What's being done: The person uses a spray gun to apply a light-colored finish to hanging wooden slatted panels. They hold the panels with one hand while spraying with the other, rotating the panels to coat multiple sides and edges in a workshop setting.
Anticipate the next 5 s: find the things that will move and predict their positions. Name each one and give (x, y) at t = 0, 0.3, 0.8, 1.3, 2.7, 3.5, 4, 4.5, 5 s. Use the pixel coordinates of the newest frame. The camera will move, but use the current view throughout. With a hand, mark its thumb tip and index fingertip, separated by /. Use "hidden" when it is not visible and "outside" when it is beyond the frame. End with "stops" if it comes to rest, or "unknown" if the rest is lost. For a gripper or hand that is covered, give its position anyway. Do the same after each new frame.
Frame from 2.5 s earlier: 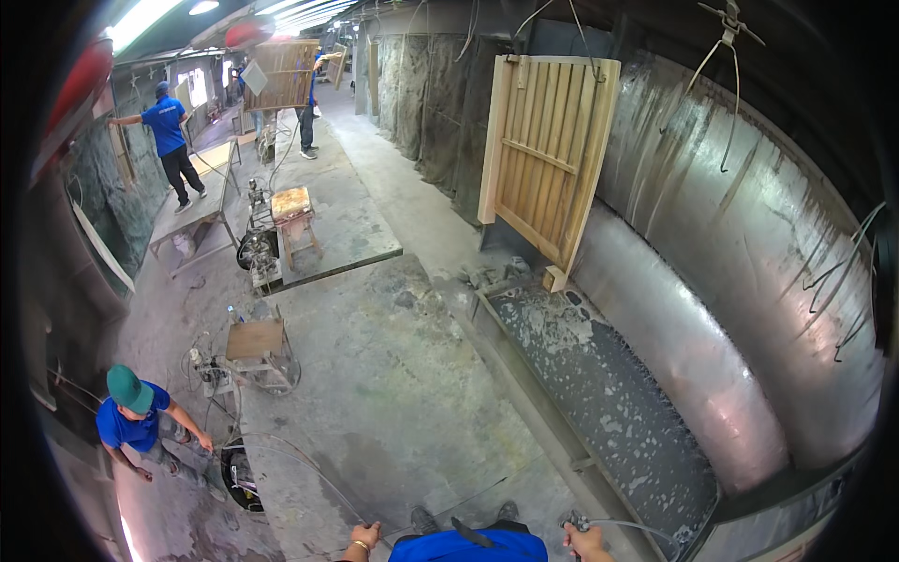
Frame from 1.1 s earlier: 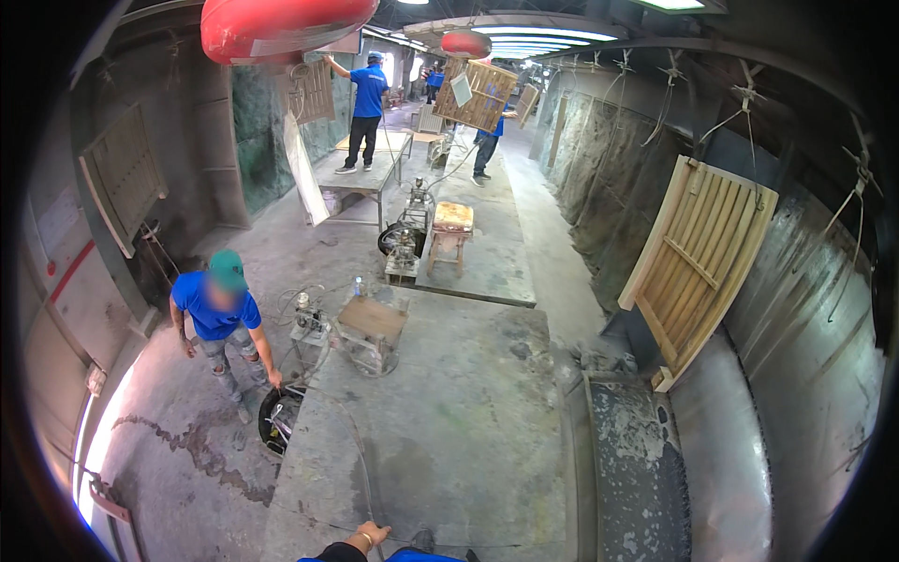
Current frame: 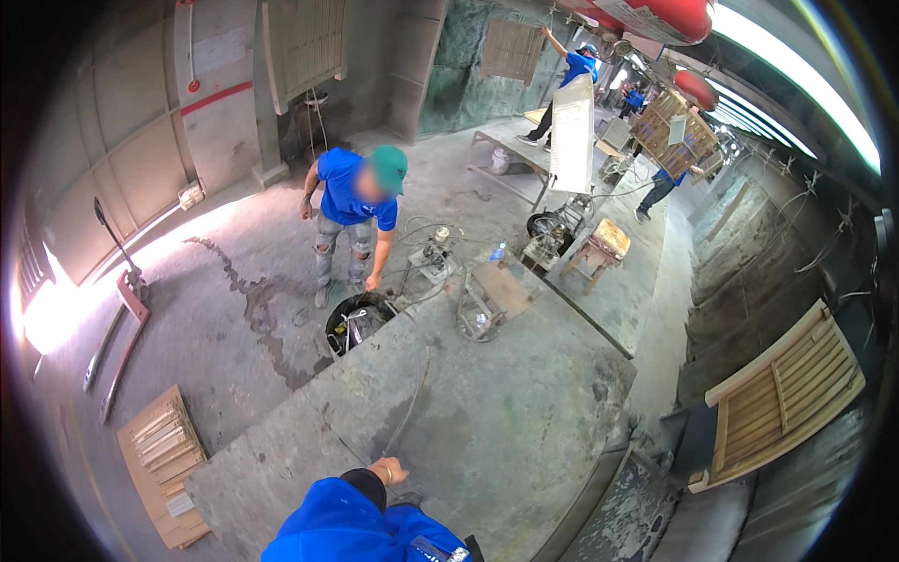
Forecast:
metal spray gun: hidden hidden hidden outside (687, 437) (648, 352) (651, 345) (681, 356) (700, 359)
spray gun hose: (407, 414) (407, 415) (400, 433) (466, 417) (639, 415) (591, 310) (597, 289) (666, 341) (688, 324)
left hand: (408, 473)/(394, 469) (411, 472)/(396, 469) (412, 473)/(396, 472) (474, 448)/(462, 451) (736, 404)/(734, 410) (670, 394)/(666, 401) (671, 394)/(667, 407) (685, 355)/(682, 358) (696, 339)/(694, 340)
right hand: (515, 518)/(515, 521) (515, 525)/(514, 528) outside outside (696, 429)/(681, 446) (660, 348)/(645, 361) (661, 341)/(647, 354) (684, 352)/(680, 359) (703, 352)/(696, 363)

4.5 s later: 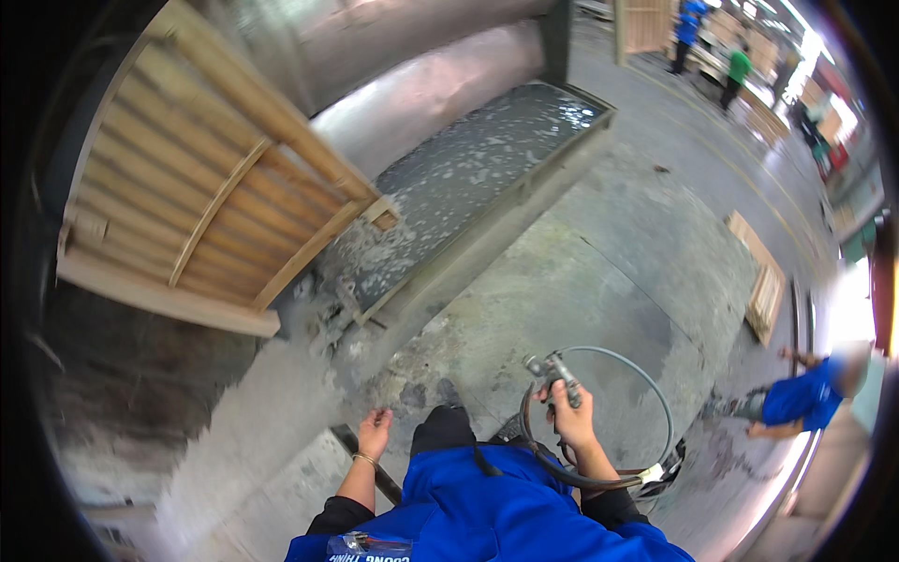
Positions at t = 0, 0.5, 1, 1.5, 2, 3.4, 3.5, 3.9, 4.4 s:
metal spray gun: (556, 375) (555, 345) (478, 388) (438, 375) (430, 365) (218, 213) (188, 201) (247, 210) (363, 261)
wooden slatted panel: (211, 197) (211, 197) (211, 197) (213, 196) (209, 203) (178, 197) (176, 195) (175, 194) (184, 194)
spray gun hose: (646, 379) (635, 394) (569, 425) (551, 411) (547, 389) (362, 95) (310, 54) (423, 101) (519, 226)
left hand: (387, 413)/(385, 412) (315, 434)/(316, 435) (130, 329)/(134, 343) (128, 301)/(123, 313) (128, 303)/(118, 317) (137, 307)/(120, 327) stops
right hand: (556, 378)/(544, 374) (567, 348)/(551, 345) (484, 398)/(483, 379) (434, 380)/(441, 363) (425, 373)/(431, 357) (208, 259)/(226, 186) (177, 254)/(194, 171) (235, 242)/(253, 184) (347, 271)/(367, 246)

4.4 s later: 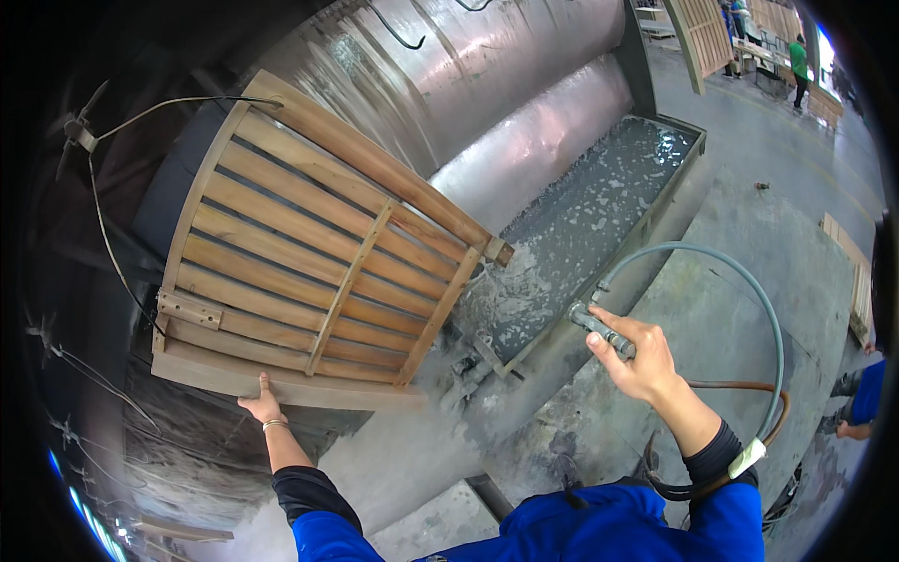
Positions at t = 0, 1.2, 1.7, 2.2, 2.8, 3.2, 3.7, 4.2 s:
metal spray gun: (600, 327) (325, 291) (340, 260) (372, 199) (445, 200) (502, 293) (523, 304) (519, 317)
wooden slatted panel: (320, 253) (283, 296) (280, 291) (285, 285) (291, 274) (294, 266) (316, 260) (317, 261)
spray gun hose: (751, 281) (346, 184) (355, 163) (422, 96) (540, 107) (606, 206) (652, 255) (648, 252)
left hand: (263, 372)/(242, 393) (267, 376)/(249, 382) (268, 372)/(249, 377) (268, 371)/(253, 376) (262, 374)/(253, 377) (259, 378)/(250, 381) stops
right hand: (588, 341)/(596, 310) (302, 290)/(366, 315) (321, 256)/(381, 281) (351, 189)/(399, 210) (432, 195)/(470, 228) (495, 304)/(501, 285) (510, 313)/(520, 287) (512, 333)/(517, 301)

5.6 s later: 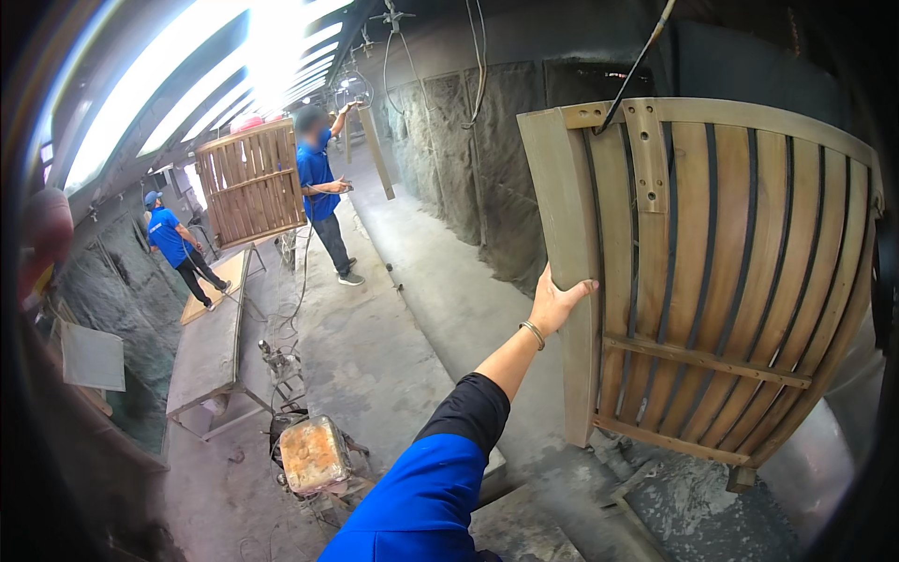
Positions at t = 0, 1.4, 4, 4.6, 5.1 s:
wooden slatted panel: (702, 288) (696, 285) (665, 278) (624, 248) (602, 233)
left hand: (589, 281)/(577, 263) (586, 286)/(576, 278) (489, 238)/(481, 218) (473, 240)/(484, 269) (454, 238)/(470, 257)

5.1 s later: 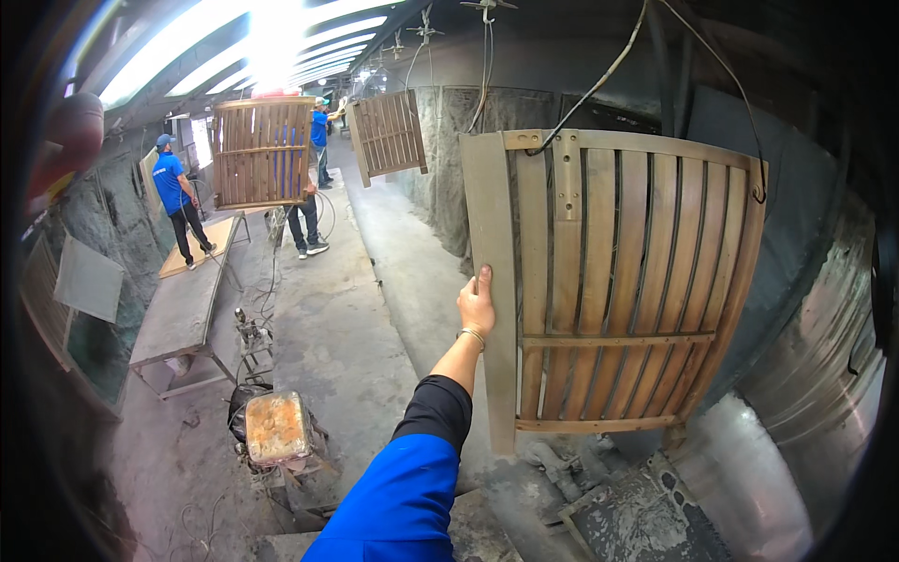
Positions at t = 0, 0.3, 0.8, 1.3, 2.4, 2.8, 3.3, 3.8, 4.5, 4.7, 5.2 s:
metal spray gun: hidden hidden hidden hidden (584, 547) (591, 526) (586, 520) (568, 512) (539, 503) (534, 487) (551, 491)
wooden slatted panel: (614, 288) (611, 288) (609, 277) (601, 267) (597, 260) (590, 263) (584, 257) (583, 258) (579, 261) stops
spray gun hose: hidden hidden hidden hidden outside outside (670, 561) (661, 545) (641, 527) (637, 502) (634, 510)
left hand: (484, 266)/(489, 284) (479, 266)/(484, 283) (483, 253)/(491, 273) (486, 238)/(491, 261) (454, 229)/(466, 230) (451, 228)/(457, 227) (452, 230)/(464, 237) (454, 230)/(470, 241) (455, 233)/(470, 247) (457, 231)/(472, 245) (455, 229)/(469, 238)
right hand: outside outside outside outside (569, 556)/(585, 552) (579, 537)/(596, 527) (574, 529)/(595, 522) (559, 520)/(580, 515) (526, 509)/(550, 508) (523, 502)/(544, 494) (546, 495)/(557, 491)

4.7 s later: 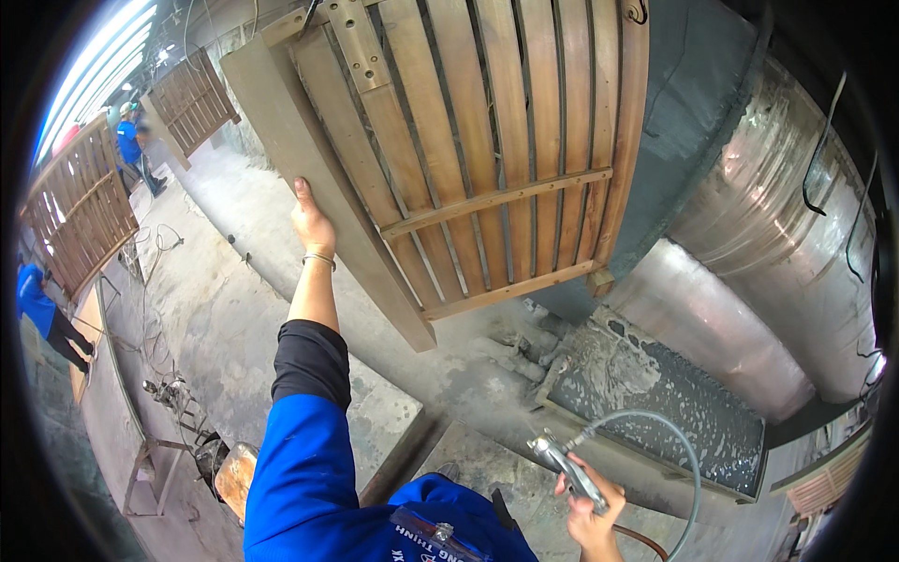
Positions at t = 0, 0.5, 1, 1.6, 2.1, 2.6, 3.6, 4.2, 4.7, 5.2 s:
metal spray gun: (567, 468) (571, 444) (608, 420) (701, 392) (781, 304) (771, 300) (725, 326) (740, 313) (741, 291) (674, 354)
wooden slatted panel: (471, 155) (465, 157) (461, 158) (457, 135) (458, 127) (456, 129) (442, 130) (437, 133) (432, 134) (420, 140)
spray gun hose: (684, 440) (666, 428) (676, 421) (774, 397) (839, 335) (839, 356) (837, 321) (846, 277) (837, 245) (743, 303)
left hand: (296, 181)/(322, 186) (292, 180)/(314, 179) (285, 181)/(300, 180) (289, 184)/(310, 181) (297, 182)/(314, 182) (298, 184)/(312, 183) (304, 185)/(310, 189) (306, 184)/(314, 193) (306, 185)/(313, 201) (301, 184)/(305, 195)
right hand: (578, 502)/(573, 459) (574, 457)/(572, 434) (613, 426)/(599, 424) (708, 420)/(689, 387) (807, 338)/(770, 326) (798, 297)/(768, 313) (753, 360)/(722, 301) (787, 406)/(726, 307) (801, 400)/(725, 281) (710, 374)/(672, 351)

